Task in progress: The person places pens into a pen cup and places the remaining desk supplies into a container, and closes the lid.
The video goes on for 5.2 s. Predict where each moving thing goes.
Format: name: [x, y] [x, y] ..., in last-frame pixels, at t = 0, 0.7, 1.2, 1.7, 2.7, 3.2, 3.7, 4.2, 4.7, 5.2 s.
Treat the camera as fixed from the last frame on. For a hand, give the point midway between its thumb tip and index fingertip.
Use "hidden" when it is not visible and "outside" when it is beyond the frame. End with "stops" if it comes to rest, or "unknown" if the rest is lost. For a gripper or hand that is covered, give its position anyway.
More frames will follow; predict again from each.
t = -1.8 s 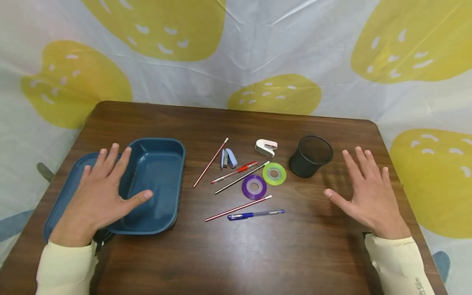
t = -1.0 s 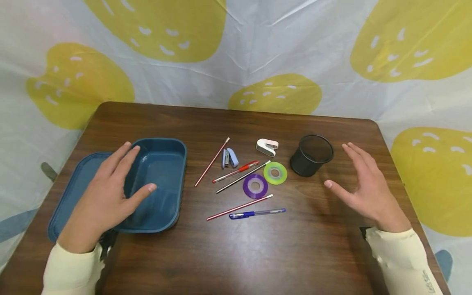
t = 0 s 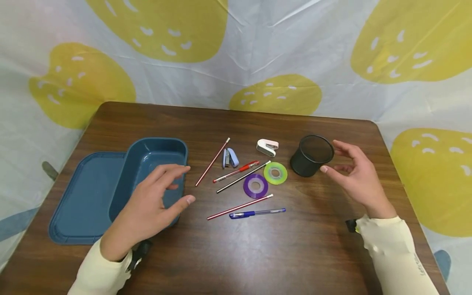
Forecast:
red striped pencil: [240, 206] [240, 206] [240, 206] [240, 206] [243, 207] [244, 208] [244, 208] [247, 200] [253, 191] [259, 179]
left hand: [197, 182] [225, 197] [244, 203] [250, 200] [251, 202] [250, 203] [248, 204] [251, 198] [254, 191] [262, 177]

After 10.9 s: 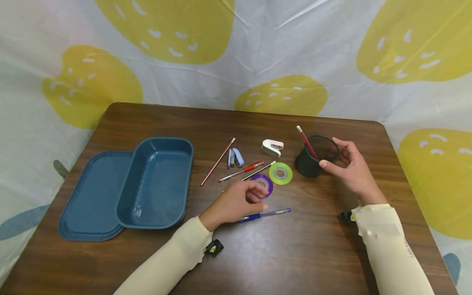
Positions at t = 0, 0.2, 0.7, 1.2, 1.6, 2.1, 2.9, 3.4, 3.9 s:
blue pen: [263, 215] [263, 215] [263, 215] [263, 216] [265, 218] [265, 212] [265, 206] [267, 201] [271, 196]
left hand: [269, 198] [264, 202] [258, 213] [253, 214] [254, 213] [256, 209] [259, 201] [261, 193] [267, 188]

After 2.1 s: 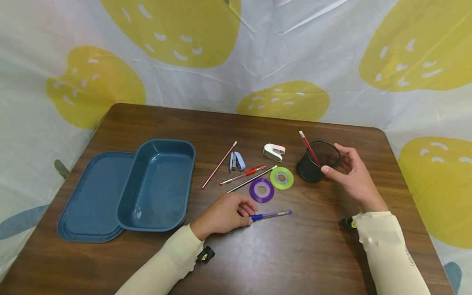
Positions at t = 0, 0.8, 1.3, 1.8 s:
blue pen: [265, 216] [266, 210] [268, 205] [273, 200]
left hand: [257, 213] [260, 205] [263, 197] [269, 193]

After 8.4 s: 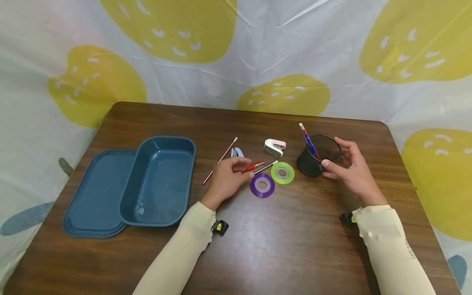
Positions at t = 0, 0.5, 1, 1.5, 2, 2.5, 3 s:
black striped pencil: [255, 173] [251, 177] [249, 185] [249, 186] [248, 184] [250, 182] [252, 176]
left hand: [254, 168] [252, 177] [254, 182] [253, 183] [252, 182] [253, 179] [256, 172]

